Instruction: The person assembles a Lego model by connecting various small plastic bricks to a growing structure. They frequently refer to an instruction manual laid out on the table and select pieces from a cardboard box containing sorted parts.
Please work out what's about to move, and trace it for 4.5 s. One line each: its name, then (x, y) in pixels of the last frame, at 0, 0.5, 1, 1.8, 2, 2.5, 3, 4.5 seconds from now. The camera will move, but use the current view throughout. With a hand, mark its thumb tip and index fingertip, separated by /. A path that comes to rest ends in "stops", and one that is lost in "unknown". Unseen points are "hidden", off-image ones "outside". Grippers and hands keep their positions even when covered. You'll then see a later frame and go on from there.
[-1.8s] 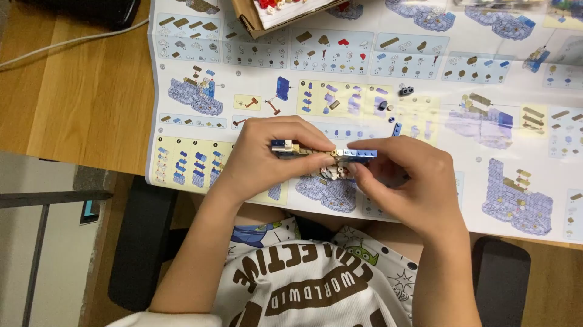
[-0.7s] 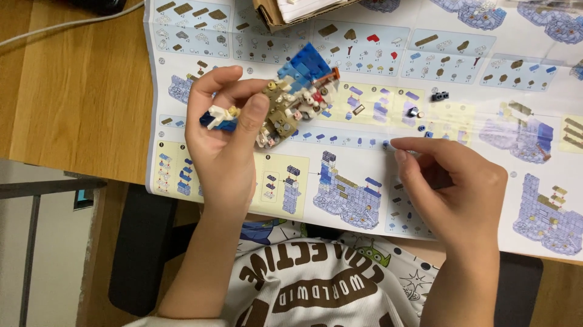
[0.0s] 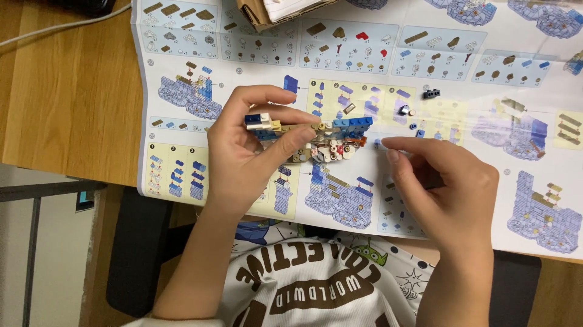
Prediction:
partly built Lego model: (312, 137) (316, 138) (333, 149) (336, 153) (312, 147) (319, 142) (317, 140) (343, 152)
narrow blue Lego plate: (420, 134) (420, 134) (420, 134) (420, 134) (420, 134) (420, 136) (425, 131) (397, 134)
left hand: (314, 132)/(292, 101) (318, 135)/(305, 109) (330, 151)/(327, 117) (322, 156)/(317, 127) (305, 151)/(293, 127) (309, 148)/(306, 126) (302, 145)/(301, 131) (350, 157)/(351, 131)
right hand: (398, 154)/(388, 147) (400, 154)/(388, 147) (382, 162)/(382, 135) (459, 141)/(455, 125) (470, 143)/(464, 127) (418, 146)/(429, 132) (437, 140)/(426, 130) (410, 132)/(412, 133)

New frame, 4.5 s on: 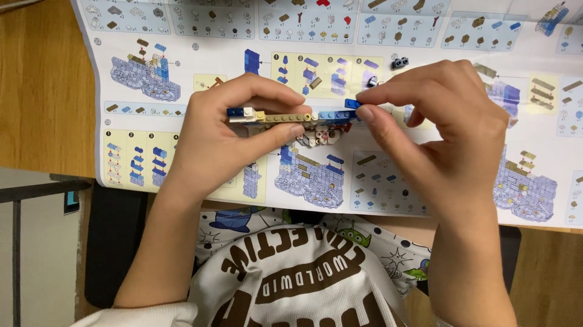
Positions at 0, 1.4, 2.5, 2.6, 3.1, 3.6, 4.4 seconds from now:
partly built Lego model: (296, 124) (296, 128) (322, 134) (314, 128) (303, 130) stops
narrow blue Lego plate: (353, 104) (345, 112) (339, 118) (332, 118) (335, 120) stops
left hand: (304, 130)/(301, 102) (305, 135)/(304, 107) (333, 119)/(325, 114) (332, 128)/(328, 104) (326, 120)/(318, 121) (326, 122)/(315, 126) (326, 123)/(311, 131)
right hand: (363, 100)/(365, 100) (360, 109)/(357, 109) (339, 121)/(342, 113) (340, 121)/(343, 113) (342, 120)/(341, 112) (342, 126)/(341, 112) (344, 129)/(340, 113)

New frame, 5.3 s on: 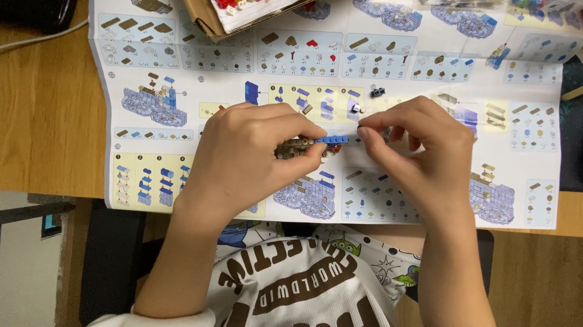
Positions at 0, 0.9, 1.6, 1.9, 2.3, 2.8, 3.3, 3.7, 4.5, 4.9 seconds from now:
partly built Lego model: (305, 146) (304, 145) (308, 145) (307, 144) (307, 144) (304, 149) (286, 142) (293, 152) (259, 125) (261, 127)
narrow blue Lego plate: (330, 140) (328, 139) (330, 137) (330, 138) (330, 138) (332, 138) (324, 130) (332, 129) (297, 104) (299, 109)
tiny blue Lego stud: hidden (366, 129) (373, 129) (374, 128) (374, 129) hidden hidden hidden (360, 146) (360, 146)
left hand: (317, 140)/(317, 138) (314, 137)/(316, 139) (320, 137)/(323, 134) (319, 136)/(324, 135) (319, 136)/(322, 135) (324, 145)/(327, 90) (289, 151)/(260, 72) (294, 148)/(266, 72) (261, 117)/(222, 60) (264, 119)/(228, 64)
right hand: (365, 127)/(364, 129) (368, 125)/(372, 128) (378, 132)/(382, 131) (378, 132)/(381, 131) (379, 133)/(381, 131) (368, 135)/(375, 119) (333, 136)/(327, 124) (350, 134)/(337, 119) (424, 113)/(413, 103) (424, 115)/(413, 104)

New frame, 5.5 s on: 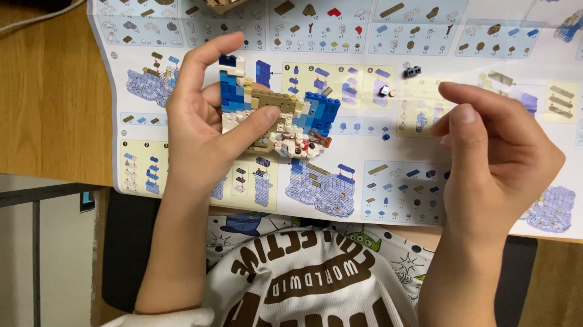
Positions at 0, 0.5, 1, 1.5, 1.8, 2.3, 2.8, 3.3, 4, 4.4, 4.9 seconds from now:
partly built Lego model: (275, 115) (277, 117) (278, 115) (280, 116) (280, 117) (280, 117) (291, 129) (269, 105) (297, 79) (300, 78) (291, 75)
narrow blue Lego plate: (319, 97) (321, 100) (321, 100) (323, 101) (323, 101) (324, 101) (338, 125) (338, 126) (337, 117) (344, 124) (336, 113)
left hand: (275, 105)/(240, 42) (278, 107)/(247, 47) (278, 108)/(249, 49) (281, 108)/(252, 52) (280, 110)/(253, 54) (280, 109)/(256, 55) (291, 126)/(270, 63) (334, 136)/(337, 98) (333, 122)/(312, 82) (339, 129)/(311, 91) (334, 111)/(312, 78)
right hand: (465, 103)/(449, 90) (454, 104)/(442, 90) (446, 103)/(432, 90) (431, 106)/(421, 95) (430, 107)/(419, 96) (428, 107)/(416, 96) (369, 140)/(368, 116) (337, 141)/(333, 118) (346, 130)/(343, 118) (469, 123)/(478, 105) outside

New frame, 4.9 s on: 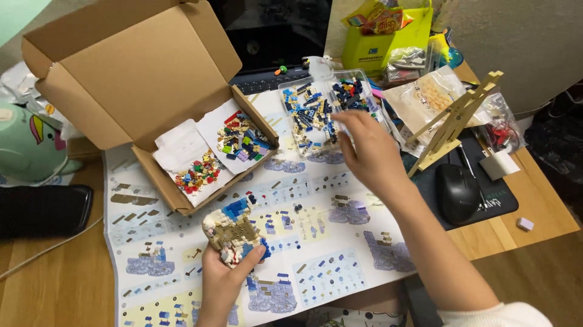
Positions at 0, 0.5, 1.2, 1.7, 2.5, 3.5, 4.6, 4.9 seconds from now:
partly built Lego model: (234, 233) (237, 233) (236, 233) (236, 230) (211, 231) (241, 224) (251, 231) (255, 232)
narrow blue Lego plate: (264, 245) (265, 248) (262, 247) (262, 245) (244, 244) (267, 243) (268, 252) (273, 255)
black brick separator: hidden hidden hidden (271, 241) (294, 198) (294, 232) (279, 247) (283, 250)
left hand: (261, 246)/(247, 229) (261, 248)/(251, 236) (258, 247)/(248, 231) (258, 245)/(246, 230) (238, 245)/(220, 230) (263, 247)/(247, 221) (267, 256)/(257, 224) (270, 258)/(263, 225)
right hand: (343, 136)/(333, 115) (351, 107)/(349, 103) (350, 88)/(348, 80) (299, 197)/(288, 192) (294, 209)/(296, 201) (302, 228)/(301, 224) (289, 244)/(284, 239) (291, 246)/(287, 241)

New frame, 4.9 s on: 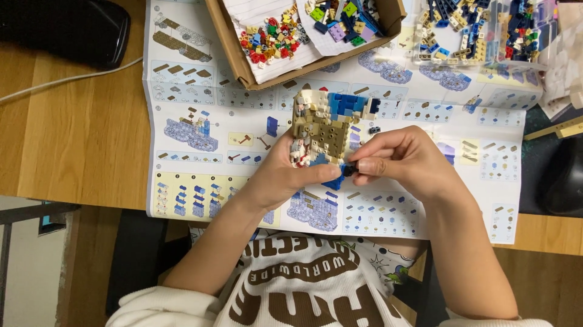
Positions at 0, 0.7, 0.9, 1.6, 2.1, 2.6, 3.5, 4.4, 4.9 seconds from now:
partly built Lego model: (326, 138) (310, 123) (306, 122) (314, 143) (305, 146) (288, 136) (204, 136) (228, 133) (284, 133)
narrow blue Lego plate: (342, 172) (348, 154) (344, 157) hidden hidden hidden (438, 156) (438, 156) (432, 157)
black brick separator: (351, 169) (358, 154) (357, 156) (391, 173) (428, 173) (444, 159) (440, 162) (448, 146) (465, 148)
left hand: (340, 174)/(335, 133) (334, 174)/(321, 128) (339, 171)/(320, 125) (343, 185)/(328, 153) (339, 186)/(320, 155) (319, 172)/(299, 141) (248, 142)/(212, 125) (272, 148)/(239, 125) (319, 169)/(294, 135)
right hand: (360, 168)/(354, 161) (365, 154)/(358, 147) (367, 160)/(362, 150) (389, 177)/(383, 162) (409, 162)/(406, 156) (438, 157)/(445, 137) (353, 157)/(351, 150) (457, 155)/(458, 149) (440, 157)/(442, 153)

